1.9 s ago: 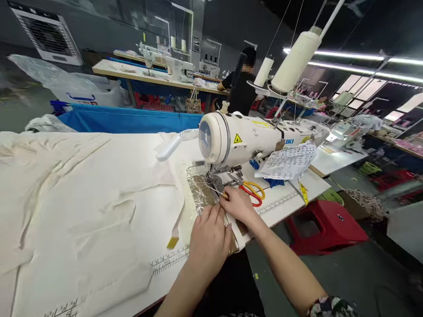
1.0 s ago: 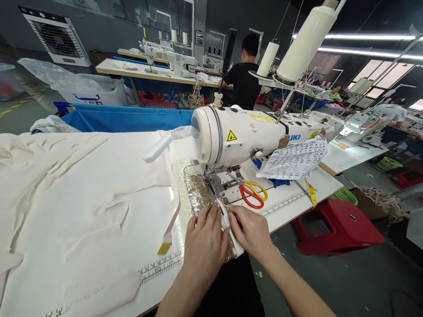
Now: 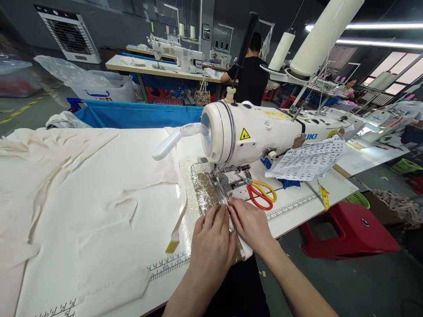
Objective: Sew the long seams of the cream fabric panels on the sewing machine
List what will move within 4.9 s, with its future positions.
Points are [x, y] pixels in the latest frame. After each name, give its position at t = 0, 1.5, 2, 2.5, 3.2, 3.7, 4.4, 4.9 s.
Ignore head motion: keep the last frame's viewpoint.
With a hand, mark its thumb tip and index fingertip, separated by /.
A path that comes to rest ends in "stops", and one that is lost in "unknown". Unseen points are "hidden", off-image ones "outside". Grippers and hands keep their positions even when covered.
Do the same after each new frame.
sheer cream fabric panel: [120, 242] [120, 242] [130, 247] [132, 245] [129, 279] [145, 292] [184, 255] [168, 247]
small metal thread snips: hidden hidden [189, 185] [184, 189] [175, 196] [192, 229] [221, 287] [203, 252]
narrow white elastic strip: [233, 227] [243, 233] stops
left hand: [232, 227]/[230, 210] [194, 202]/[194, 186] [167, 184]/[172, 187] [164, 184]/[169, 186] [165, 209]/[160, 199] [190, 316]/[191, 279] [175, 242]/[187, 227] [164, 254]/[179, 236]
right hand: [231, 205]/[227, 203] [241, 172]/[244, 169] [193, 187]/[191, 190] [187, 181]/[188, 180] [168, 196]/[175, 194] unknown

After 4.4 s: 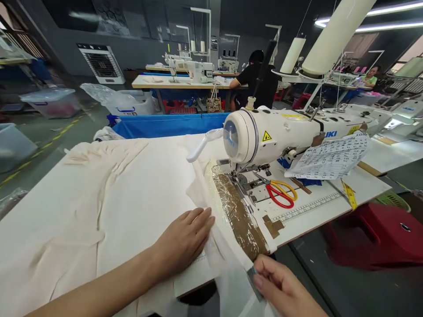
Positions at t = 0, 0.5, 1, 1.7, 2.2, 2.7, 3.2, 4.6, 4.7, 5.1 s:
sheer cream fabric panel: [218, 242] [207, 238] [201, 224] [201, 219] [204, 222] [207, 226] [203, 232] [206, 234] [206, 235] [209, 242]
small metal thread snips: [252, 273] [233, 242] [211, 218] [209, 218] [214, 221] [220, 233] [211, 219] [217, 226] [217, 226] [225, 236]
left hand: [207, 233]/[215, 221] [198, 244]/[209, 229] [199, 247]/[208, 226] [199, 243]/[208, 226] [199, 245]/[209, 227] [199, 247]/[210, 231] [195, 239]/[206, 224] [198, 249]/[211, 231] [197, 249]/[211, 230] [197, 246]/[210, 227]
right hand: [253, 271]/[264, 286] [237, 248]/[235, 254] [211, 221]/[208, 217] [211, 224]/[209, 227] [215, 226]/[212, 225] [222, 239]/[218, 243] [214, 222]/[211, 222] [220, 229]/[217, 230] [219, 229]/[216, 230] [229, 238]/[226, 244]

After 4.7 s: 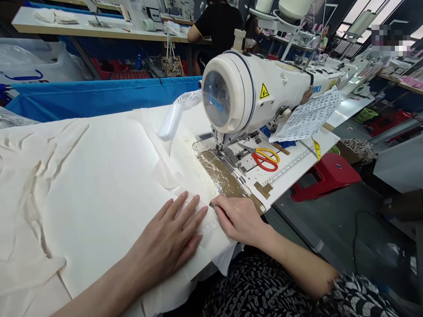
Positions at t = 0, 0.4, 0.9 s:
small metal thread snips: [212, 205] [223, 212] [210, 201]
right hand: [216, 207]/[212, 209] [228, 213]/[225, 218] [214, 203]/[211, 204]

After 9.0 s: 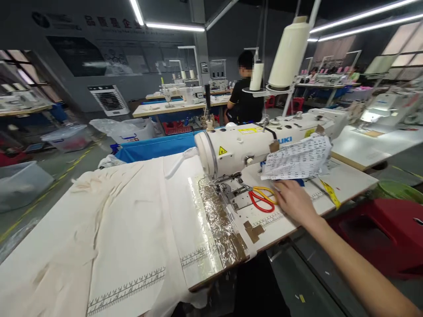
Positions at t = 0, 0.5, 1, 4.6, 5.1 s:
sheer cream fabric panel: [173, 238] [173, 238] [204, 271] [235, 234] [238, 232]
wooden-handled awl: hidden hidden hidden [274, 256] [261, 240]

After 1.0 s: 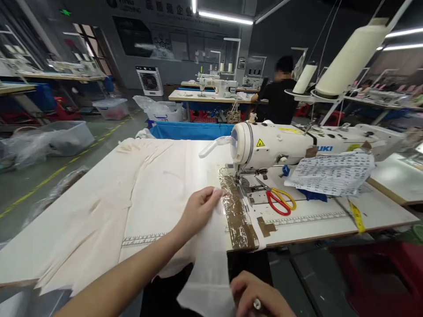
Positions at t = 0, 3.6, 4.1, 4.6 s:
sheer cream fabric panel: [210, 247] [241, 226] [245, 226] [244, 224]
wooden-handled awl: hidden [284, 252] [273, 234] [263, 218]
left hand: [227, 189]/[226, 202] [240, 200]/[242, 191] stops

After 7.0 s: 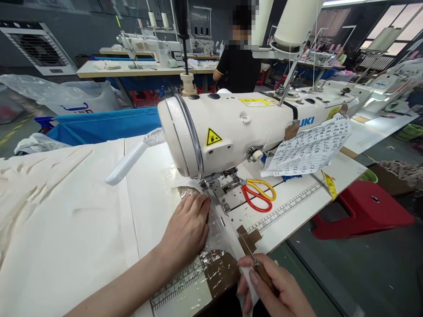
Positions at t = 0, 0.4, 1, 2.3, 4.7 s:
sheer cream fabric panel: [220, 233] [222, 232] [214, 221] [214, 226] [230, 249]
wooden-handled awl: [260, 269] [250, 278] [239, 238] [221, 204] hidden
left hand: [203, 215]/[211, 199] [200, 207]/[207, 196] [200, 195]/[202, 197] [201, 193]/[198, 197] [200, 209]/[209, 197]
right hand: [249, 268]/[237, 266] [251, 287]/[229, 273] [239, 243]/[229, 233] [222, 218]/[216, 208] unknown

